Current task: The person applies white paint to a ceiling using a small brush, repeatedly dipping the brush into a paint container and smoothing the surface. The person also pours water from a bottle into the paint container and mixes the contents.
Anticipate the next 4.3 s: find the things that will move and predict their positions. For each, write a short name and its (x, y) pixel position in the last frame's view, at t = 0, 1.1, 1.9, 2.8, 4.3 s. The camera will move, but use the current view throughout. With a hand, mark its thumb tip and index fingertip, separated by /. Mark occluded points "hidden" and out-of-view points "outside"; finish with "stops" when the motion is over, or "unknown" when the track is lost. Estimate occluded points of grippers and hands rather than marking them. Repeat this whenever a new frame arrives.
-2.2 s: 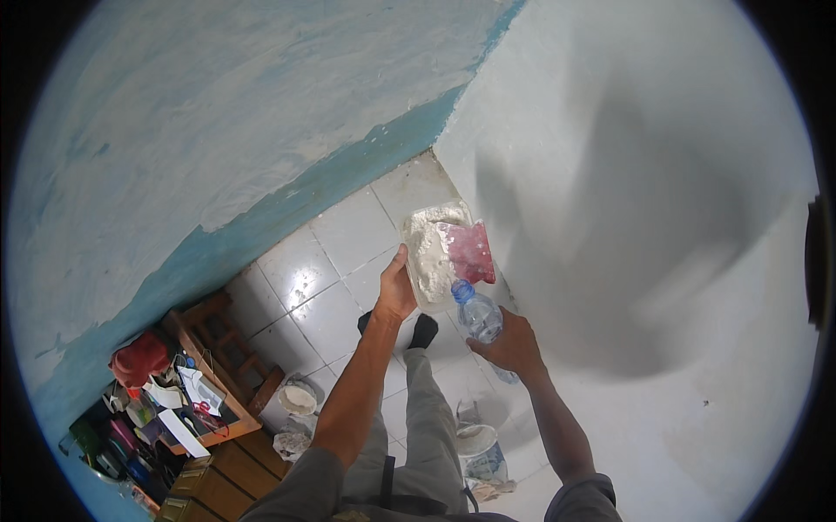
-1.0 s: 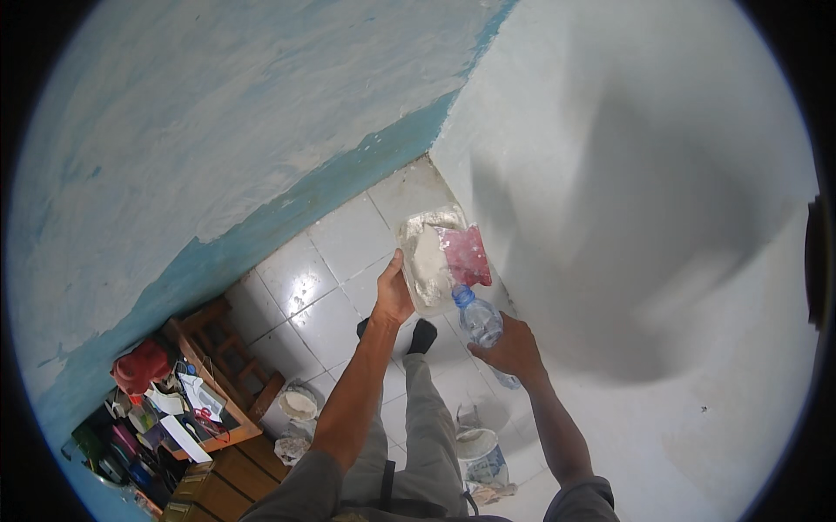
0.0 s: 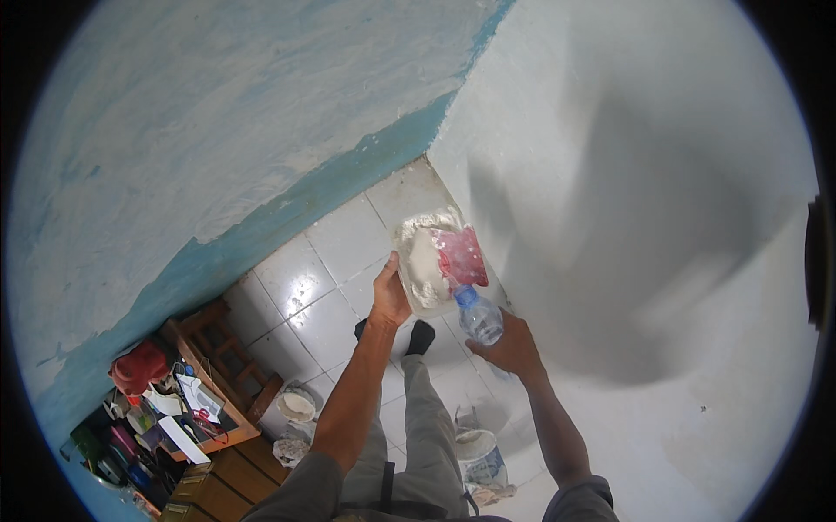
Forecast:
clear plastic tub of white paste: (430, 261) (390, 307) (391, 305) (555, 321) (656, 359)
pink plastic scraper: (460, 258) (412, 306) (415, 311) (649, 349) (763, 354)
plastic water bottle with blue cap: (482, 322) (467, 213) (448, 191) stops
left hand: (391, 251)/(420, 240) (363, 313)/(369, 294) (361, 307)/(369, 286) (497, 340)/(532, 269) (636, 297)/(675, 274)
right hand: (470, 345)/(486, 317) (434, 220)/(448, 209) (439, 218)/(460, 205) (652, 355)/(674, 327) (758, 372)/(768, 340)

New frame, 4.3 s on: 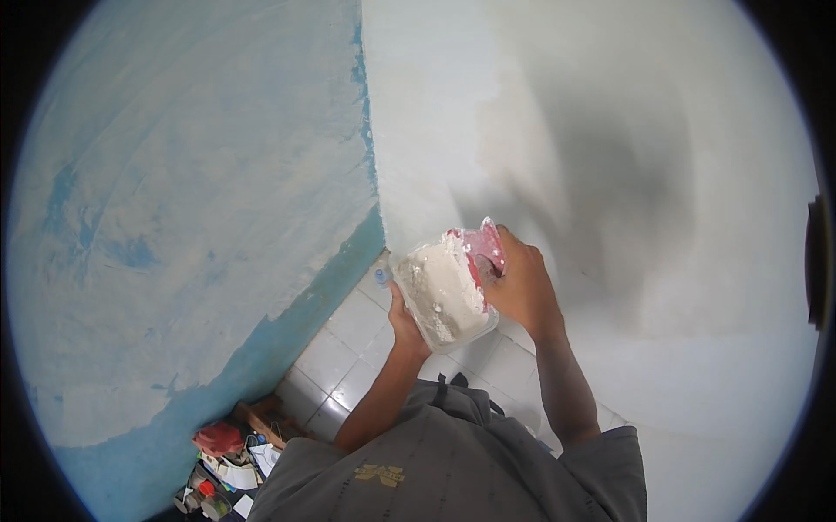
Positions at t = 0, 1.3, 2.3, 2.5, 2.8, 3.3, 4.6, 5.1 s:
clear plastic tub of white paste: (441, 295) (457, 310) (456, 311) (457, 313) (469, 316) (471, 316) (478, 316) (477, 312)
pink plastic scraper: (479, 256) (477, 291) (465, 307) (476, 301) (503, 284) (499, 282) (508, 292) (491, 292)
left hand: (388, 279)/(430, 258) (422, 292)/(457, 271) (426, 302)/(449, 282) (429, 300)/(455, 279) (431, 299)/(466, 276) (436, 300)/(470, 277) (447, 298)/(479, 278) (449, 295)/(479, 275)
right hand: (478, 265)/(487, 246) (483, 306)/(486, 284) (470, 322)/(476, 302) (481, 312)/(487, 295) (509, 298)/(511, 282) (511, 298)/(507, 275) (515, 306)/(515, 292) (503, 309)/(504, 294)

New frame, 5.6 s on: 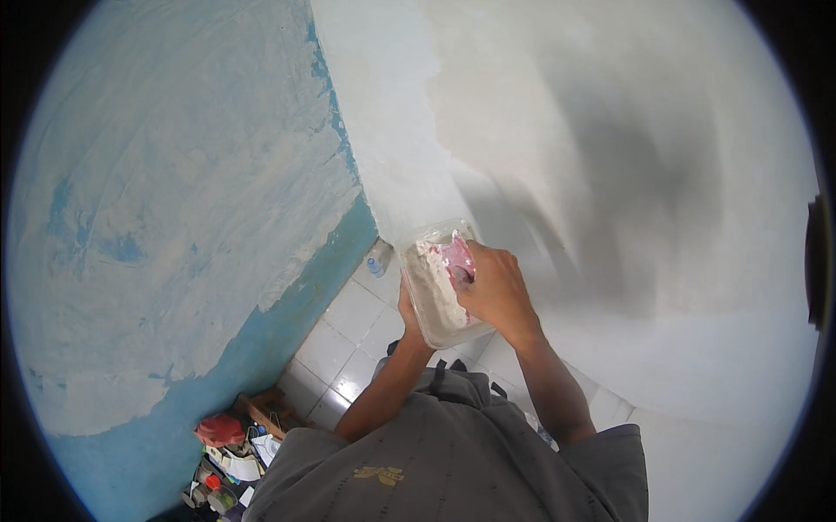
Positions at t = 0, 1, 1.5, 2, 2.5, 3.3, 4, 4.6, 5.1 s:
clear plastic tub of white paste: (440, 286) (444, 290) (440, 290) (438, 290) (445, 292) (443, 296) (439, 316) (426, 303) (427, 300)
pink plastic scraper: (457, 264) (470, 263) (457, 267) (439, 280) (468, 273) (506, 266) (526, 274) (493, 319) (503, 251)
left hand: (404, 271)/(435, 248) (405, 275)/(439, 252) (408, 275)/(438, 251) (409, 277)/(435, 255) (408, 277)/(440, 254) (397, 288)/(429, 259) (388, 305)/(423, 278) (386, 293)/(424, 270) (381, 289)/(413, 266)
right hand: (463, 274)/(466, 260) (474, 271)/(481, 263) (465, 283)/(466, 268) (445, 284)/(455, 271) (472, 271)/(474, 255) (509, 262)/(510, 254) (522, 291)/(525, 264) (513, 334)/(495, 336) (517, 271)/(504, 262)

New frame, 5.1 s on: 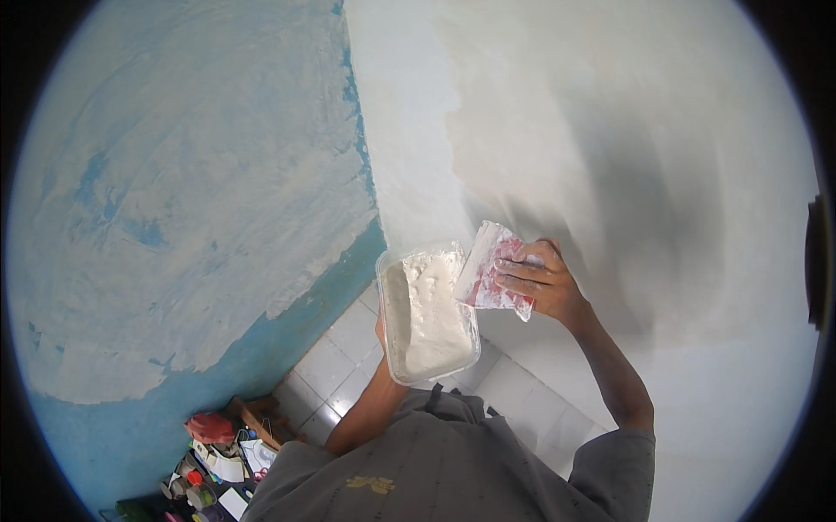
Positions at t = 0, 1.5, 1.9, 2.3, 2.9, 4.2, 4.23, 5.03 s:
clear plastic tub of white paste: (428, 313) (443, 293) (440, 290) (434, 302) (441, 313) (384, 290) (383, 290) (367, 284)
pink plastic scraper: (499, 271) (468, 257) (458, 260) (453, 269) (436, 271) (406, 268) (402, 265) (363, 270)
left hand: (388, 299)/(418, 281) (398, 282)/(428, 256) (403, 280)/(434, 258) (398, 289)/(428, 267) (403, 289)/(433, 273) (354, 282)/(385, 261) (352, 280)/(383, 260) (338, 277)/(368, 256)
right hand: (511, 291)/(499, 280) (481, 273)/(479, 258) (473, 277)/(471, 260) (464, 286)/(465, 273) (452, 287)/(450, 278) (401, 272)/(412, 261) (401, 269)/(413, 258) (367, 277)/(371, 256)

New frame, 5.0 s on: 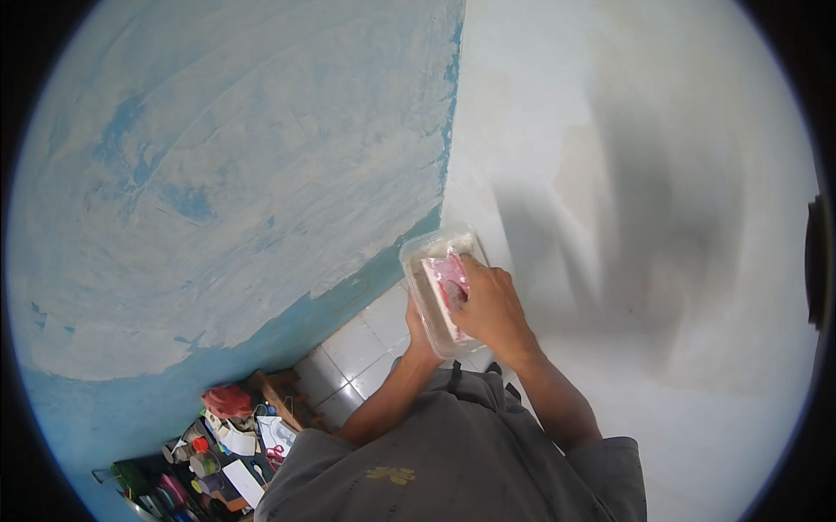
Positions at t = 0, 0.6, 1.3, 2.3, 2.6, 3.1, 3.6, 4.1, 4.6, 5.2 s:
clear plastic tub of white paste: (441, 292) (442, 300) (432, 293) (439, 293) (444, 301) (451, 309) (472, 313) (505, 309) (515, 315) (502, 313)
pink plastic scraper: (448, 283) (445, 279) (429, 279) (438, 281) (454, 284) (488, 278) (491, 295) (534, 274) (519, 269) (516, 280)
left hand: (410, 280)/(446, 262) (419, 287)/(449, 276) (427, 289)/(445, 268) (418, 285)/(450, 272) (421, 287)/(455, 273) (423, 295)/(455, 278) (441, 292)/(479, 277) (468, 301)/(498, 282) (483, 299)/(508, 278) (462, 302)/(501, 274)
right hand: (452, 293)/(458, 269) (452, 298)/(454, 277) (436, 299)/(441, 279) (442, 301)/(450, 283) (462, 299)/(465, 283) (493, 295)/(497, 281) (499, 312)/(500, 298) (543, 289)/(542, 279) (535, 284)/(533, 277) (530, 288)/(527, 281)

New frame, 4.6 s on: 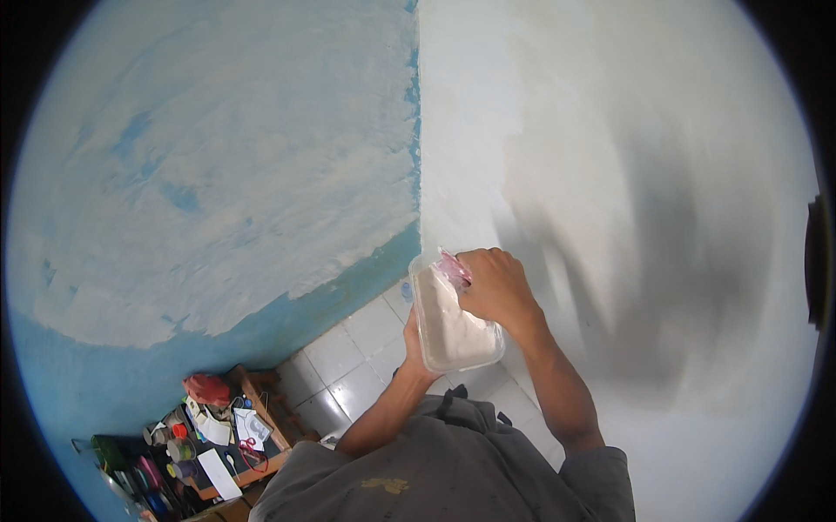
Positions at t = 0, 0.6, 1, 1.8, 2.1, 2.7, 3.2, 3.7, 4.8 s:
clear plastic tub of white paste: (455, 316) (436, 310) (423, 299) (418, 291) (417, 289) (415, 292) stops
pink plastic scraper: (453, 270) (449, 280) (443, 279) (434, 263) (446, 267) (443, 278) (449, 279) (452, 273) (425, 278)
left hand: (424, 298)/(450, 280) (399, 297)/(437, 275) (392, 290)/(424, 271) (387, 277)/(422, 261) (383, 274)/(421, 259) (379, 277)/(418, 261) stops
right hand: (469, 285)/(467, 279) (461, 287)/(461, 281) (450, 296)/(453, 286) (443, 280)/(445, 270) (451, 281)/(456, 278) (443, 277)/(460, 258) (444, 281)/(458, 267) (452, 274)/(465, 253) (427, 281)/(441, 262)

